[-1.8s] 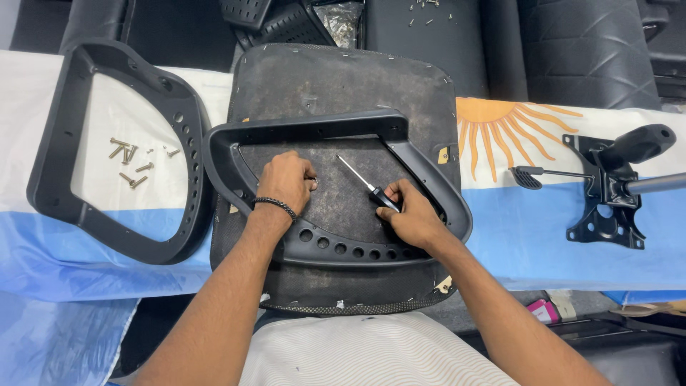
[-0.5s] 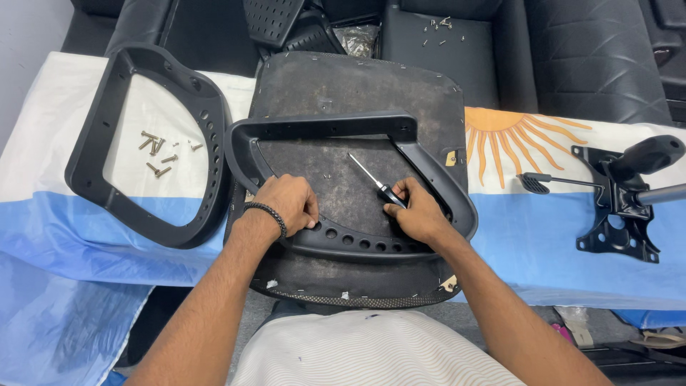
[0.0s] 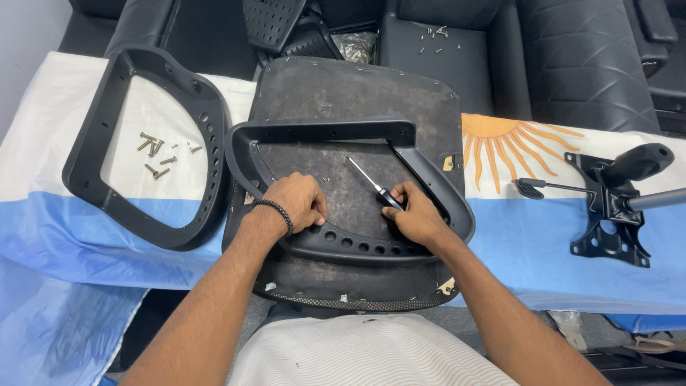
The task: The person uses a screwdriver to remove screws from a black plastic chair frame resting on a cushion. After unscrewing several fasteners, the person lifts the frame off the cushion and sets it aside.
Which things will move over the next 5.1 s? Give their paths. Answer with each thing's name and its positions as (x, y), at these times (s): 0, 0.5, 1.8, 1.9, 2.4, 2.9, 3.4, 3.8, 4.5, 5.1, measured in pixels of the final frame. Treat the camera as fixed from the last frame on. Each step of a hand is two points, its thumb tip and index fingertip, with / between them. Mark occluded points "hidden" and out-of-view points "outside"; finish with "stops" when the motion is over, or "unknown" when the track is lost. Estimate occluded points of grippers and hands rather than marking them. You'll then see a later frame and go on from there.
black-handled screwdriver: (384, 194) (382, 193) (362, 204) (361, 201) (355, 197) (390, 190) (378, 212) (355, 206) (333, 197) (328, 196)
black plastic armrest frame: (331, 130) (331, 130) (323, 133) stops
left hand: (319, 221)/(323, 218) (319, 222)/(321, 213) (272, 209)/(241, 223) (283, 215)/(237, 216) (324, 218)/(320, 210) (322, 196)/(315, 189) (320, 187)/(311, 182) (310, 220)/(321, 213) (302, 234)/(311, 229) (302, 235)/(313, 231)
right hand: (384, 212)/(393, 201) (385, 212)/(393, 201) (380, 213)/(372, 192) (386, 212)/(376, 192) (382, 205)/(372, 186) (409, 205)/(404, 184) (395, 225)/(392, 204) (372, 216)/(377, 190) (342, 189)/(349, 153) (337, 188)/(343, 151)

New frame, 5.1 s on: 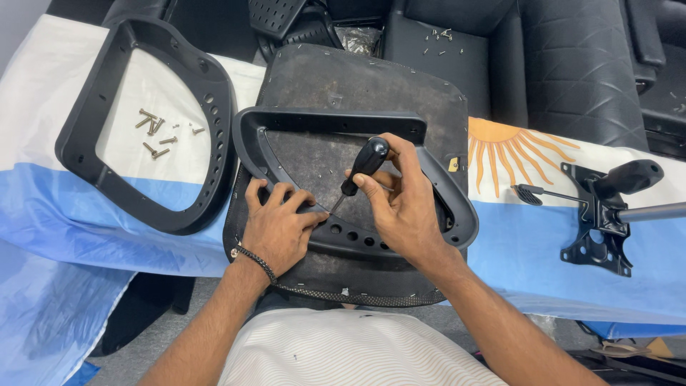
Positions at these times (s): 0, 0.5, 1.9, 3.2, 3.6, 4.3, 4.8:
black-handled screwdriver: (350, 186) (349, 185) (345, 182) (343, 178) stops
left hand: (311, 225)/(322, 221) (313, 222)/(319, 221) (305, 210)/(303, 216) (302, 219)/(296, 194) (307, 219)/(301, 198) (310, 213)/(299, 199) (306, 211)/(311, 201)
right hand: (361, 178)/(370, 141) (360, 177)/(369, 143) (341, 176)/(351, 132) (343, 174)/(350, 131) (342, 163)/(354, 117) (342, 165)/(355, 125) (341, 167)/(354, 127)

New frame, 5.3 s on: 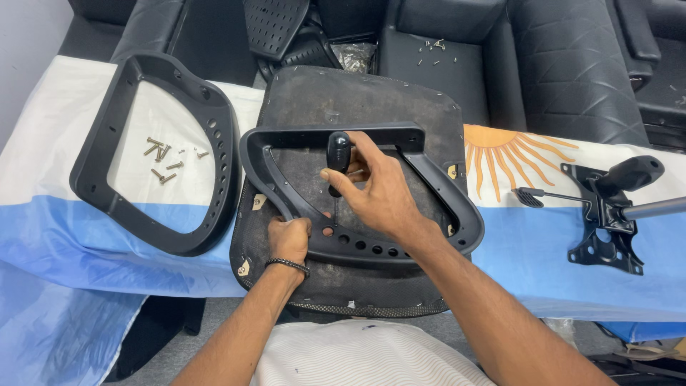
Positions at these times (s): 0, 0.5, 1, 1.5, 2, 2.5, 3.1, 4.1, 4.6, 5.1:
black-handled screwdriver: (337, 182) (339, 178) (333, 178) (323, 179) (334, 186) (349, 193) (350, 195) (357, 187) (355, 190) (351, 188)
black plastic armrest frame: (327, 138) (326, 138) (344, 136) (340, 137) (342, 138) (342, 138) (341, 135) (332, 138) stops
right hand: (324, 176)/(333, 140) (320, 168)/(328, 149) (329, 185)/(327, 167) (315, 190)/(319, 161) (320, 196)/(341, 180) (353, 195)/(352, 170) (346, 187)/(390, 184) (368, 191)/(398, 167) (357, 189)/(371, 184) (370, 186)/(359, 179)

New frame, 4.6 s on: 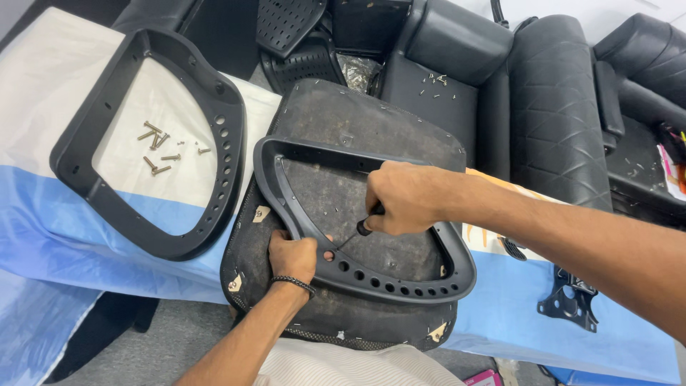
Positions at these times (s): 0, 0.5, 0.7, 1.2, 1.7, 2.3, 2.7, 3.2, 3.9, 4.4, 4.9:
black-handled screwdriver: (366, 225) (362, 222) (355, 225) (360, 221) (356, 229) (365, 226) (402, 219) (403, 244) (400, 246) (390, 243) (371, 260)
black plastic armrest frame: (343, 160) (339, 160) (338, 158) (338, 156) (343, 156) (338, 160) (354, 159) (371, 159) (361, 160) (349, 156) (349, 156)
left hand: (310, 243)/(301, 233) (313, 243)/(302, 229) (311, 243)/(302, 231) (311, 244)/(301, 230) (314, 246)/(304, 230) (308, 249)/(300, 233) (306, 245)/(297, 243) (315, 243)/(293, 200) (323, 219)/(307, 209) (298, 249)/(286, 209) (284, 217)/(287, 196)
right hand: (369, 226)/(381, 222) (383, 225)/(372, 214) (365, 220)/(390, 207) (363, 194)/(379, 202) (371, 223)/(387, 222) (371, 215)/(379, 222) (421, 234)/(411, 218) (414, 261)/(416, 244) (410, 263)/(412, 247) (398, 259)/(403, 244) (374, 285)/(389, 268)

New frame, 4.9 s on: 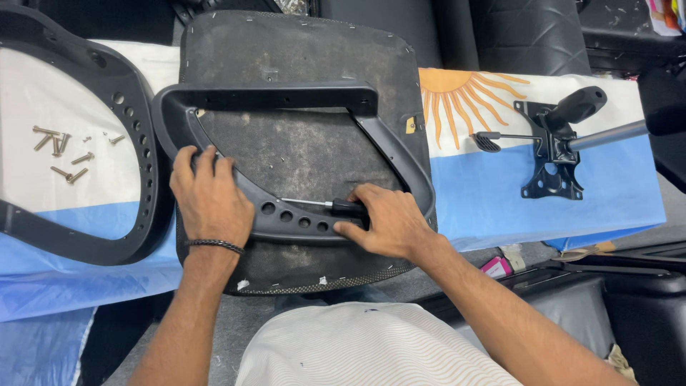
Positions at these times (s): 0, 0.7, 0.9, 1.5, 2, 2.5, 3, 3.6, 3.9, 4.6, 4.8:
black-handled screwdriver: (337, 205) (363, 185) (369, 180) (388, 182) (385, 194) (385, 197) (388, 196) (388, 195) (387, 195) (386, 198) (395, 202)
black plastic armrest frame: (279, 96) (281, 106) (289, 103) (295, 101) stops
left hand: (231, 184)/(226, 160) (274, 184)/(266, 173) (275, 169)/(270, 166) (339, 213)/(336, 203) (345, 224)/(347, 223) (335, 226)/(340, 228) (347, 228)/(347, 222) (343, 234)/(344, 230) (347, 231)/(345, 230) (349, 226)/(331, 217) (348, 226)/(339, 219)
right hand: (344, 229)/(359, 207) (369, 203)/(372, 187) (379, 200)/(379, 186) (406, 202)/(401, 185) (399, 213)/(395, 198) (398, 215)/(396, 200) (400, 215)/(397, 200) (400, 213)/(398, 200) (400, 212)/(396, 200) (401, 217)/(399, 203) (412, 220)/(407, 202)

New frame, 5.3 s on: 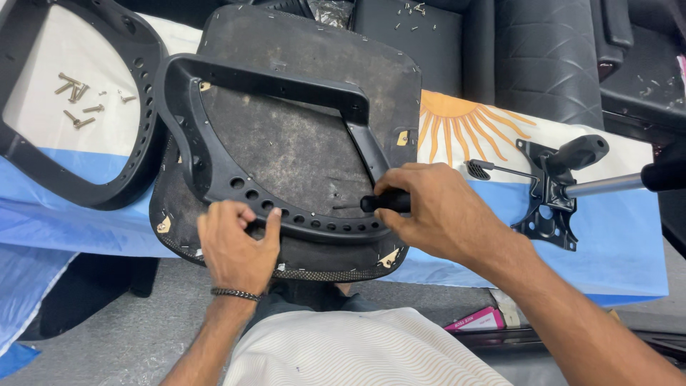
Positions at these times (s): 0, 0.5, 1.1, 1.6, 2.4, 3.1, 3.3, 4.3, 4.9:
black-handled screwdriver: (369, 204) (350, 192) (344, 185) (344, 180) (326, 178) (322, 182) (324, 182) (331, 178) (331, 177)
left hand: (279, 215)/(252, 218) (292, 212)/(289, 229) (303, 207)/(260, 222) (303, 206)/(261, 219) (288, 192)/(291, 179) (307, 207)/(294, 220) (309, 205)/(306, 219) (310, 211)/(309, 220) (308, 213)/(306, 222)
right hand: (383, 217)/(381, 194) (368, 196)/(371, 176) (363, 187)/(363, 172) (364, 182)/(363, 165) (339, 171)/(351, 163) (333, 185)/(333, 171) (340, 186)/(336, 172) (343, 164)/(352, 162) (341, 166)/(340, 160)

